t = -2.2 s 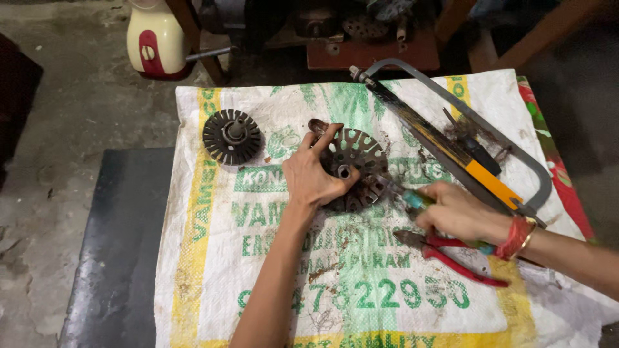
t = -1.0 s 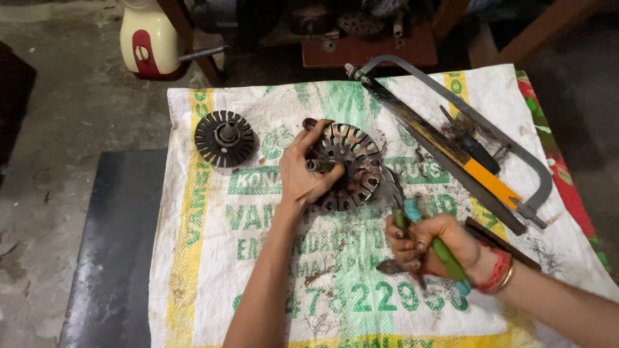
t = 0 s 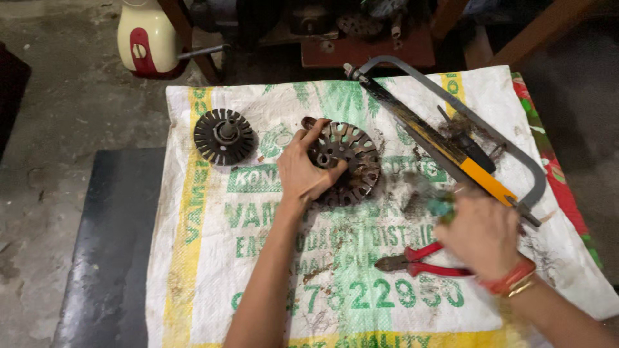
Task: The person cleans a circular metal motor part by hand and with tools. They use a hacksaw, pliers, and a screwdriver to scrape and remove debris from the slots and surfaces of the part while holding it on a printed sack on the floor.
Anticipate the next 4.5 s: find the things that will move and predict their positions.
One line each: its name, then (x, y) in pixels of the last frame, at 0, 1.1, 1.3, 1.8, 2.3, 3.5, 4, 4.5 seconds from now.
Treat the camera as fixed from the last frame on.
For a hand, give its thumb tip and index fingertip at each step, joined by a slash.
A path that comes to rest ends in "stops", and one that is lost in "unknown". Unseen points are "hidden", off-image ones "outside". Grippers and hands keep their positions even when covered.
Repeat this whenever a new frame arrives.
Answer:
green-handled pliers: (440, 206) (452, 160) (452, 161) (459, 152) (420, 147) (411, 170) (411, 174) (411, 167)
left hand: (340, 167)/(320, 121) (341, 166)/(322, 118) (341, 164)/(321, 117) (344, 164)/(327, 118) (349, 172)/(333, 118) (356, 173)/(336, 120) (351, 170)/(332, 119) (350, 173)/(332, 120)
right hand: (450, 218)/(467, 216) (469, 152)/(457, 129) (471, 157)/(443, 126) (456, 178)/(444, 160) (433, 149)/(397, 112) (427, 175)/(438, 169) (446, 192)/(430, 162) (424, 158)/(424, 144)

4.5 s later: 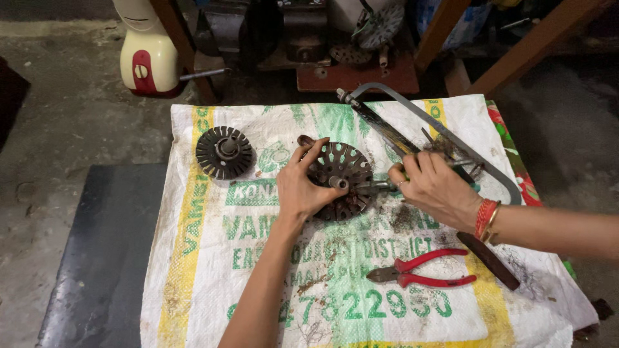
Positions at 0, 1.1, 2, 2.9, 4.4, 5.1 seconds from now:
green-handled pliers: (399, 185) (413, 197) (404, 182) (393, 192) (390, 213) (398, 206)
right hand: (410, 176)/(409, 163) (429, 214)/(423, 184) (422, 187)/(408, 147) (407, 197)/(417, 197) (398, 220)/(389, 226) (407, 228)/(404, 224)

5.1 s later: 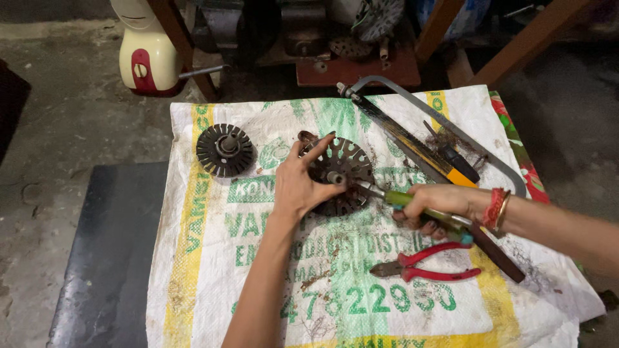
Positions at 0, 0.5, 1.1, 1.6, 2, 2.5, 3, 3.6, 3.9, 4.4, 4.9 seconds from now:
green-handled pliers: (400, 200) (409, 178) (404, 170) (391, 212) (404, 212) (411, 201) (411, 190) (403, 217) (416, 218) (410, 199) (404, 184)
left hand: (351, 185)/(330, 134) (346, 190)/(336, 135) (349, 189)/(335, 136) (341, 186)/(329, 134) (343, 189)/(335, 137) (346, 191)/(338, 138) (345, 192)/(334, 139) (343, 188)/(334, 137) (348, 191)/(335, 139) (346, 193)/(339, 132) (328, 182)/(321, 115)
right hand: (410, 222)/(406, 218) (438, 188)/(409, 165) (428, 171)/(404, 156) (410, 242)/(386, 237) (421, 238)/(418, 214) (421, 225)/(409, 184) (428, 203)/(411, 178) (427, 247)/(414, 245) (449, 239)/(431, 233) (416, 202)/(429, 215) (400, 183)/(417, 194)

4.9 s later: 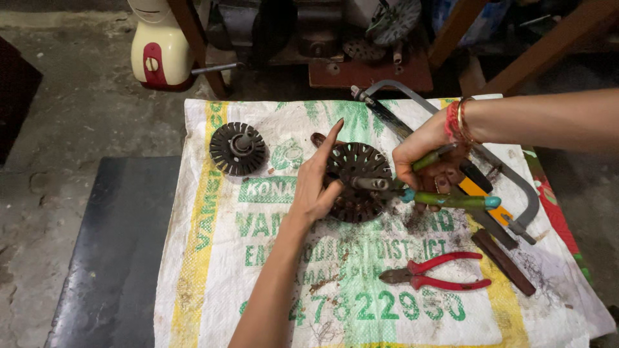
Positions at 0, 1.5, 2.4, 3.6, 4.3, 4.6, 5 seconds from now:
green-handled pliers: (418, 190) (416, 214) (417, 211) (419, 188) (418, 202) (417, 205) (412, 211)
left hand: (341, 186)/(337, 118) (349, 169)/(339, 156) (350, 170)/(338, 153) (349, 169)/(335, 150) stops
right hand: (413, 189)/(430, 201) (428, 242)/(413, 234) (426, 221)/(425, 229) (440, 194)/(428, 172) (436, 210)/(436, 199) (433, 220)/(430, 206) (415, 229)/(423, 223)

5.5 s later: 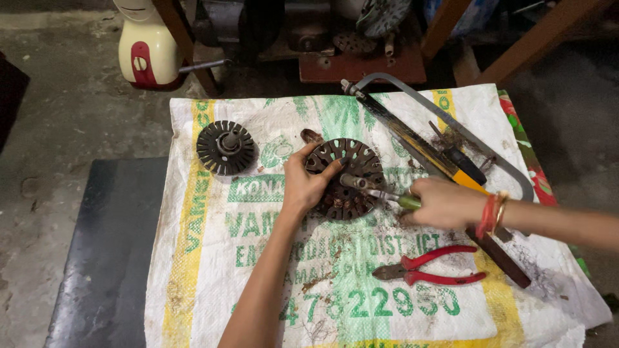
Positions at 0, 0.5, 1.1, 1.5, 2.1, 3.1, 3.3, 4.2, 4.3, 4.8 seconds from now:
green-handled pliers: (408, 201) (413, 182) (396, 154) (362, 141) (405, 223) (419, 206) (412, 197) (417, 192) (419, 187) (414, 166)
right hand: (413, 221)/(418, 213) (428, 182)/(410, 164) (401, 149)/(386, 140) (377, 149)/(366, 132) (408, 242)/(405, 245) (430, 212)/(439, 213) (427, 209)/(435, 209) (412, 204)/(418, 206) (412, 200)/(425, 202) (423, 163)/(406, 149)

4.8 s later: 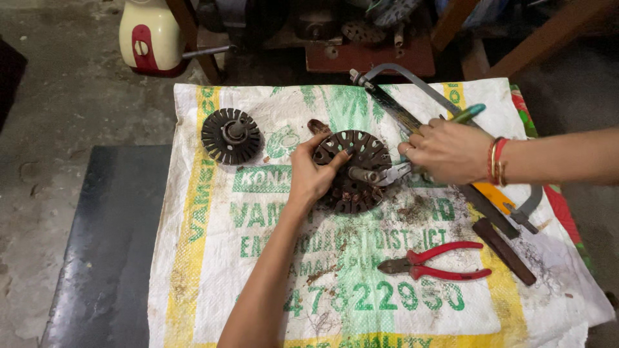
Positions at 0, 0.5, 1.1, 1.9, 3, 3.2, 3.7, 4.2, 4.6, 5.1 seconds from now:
green-handled pliers: (422, 159) (414, 155) (401, 223) (378, 223) (440, 211) (448, 188) (414, 171) (414, 171) (412, 177) (413, 211)
red-handled cutting pliers: (416, 265) (416, 265) (416, 265) (416, 265) (463, 249) stops
right hand: (431, 157)/(415, 142) (417, 152)/(403, 137) (406, 237)/(400, 238) (394, 224)/(369, 218) (450, 236)/(445, 232) (459, 212)/(445, 187) (438, 182)/(409, 149) (429, 177)/(405, 147) (426, 186)/(404, 162) (430, 241)/(406, 222)

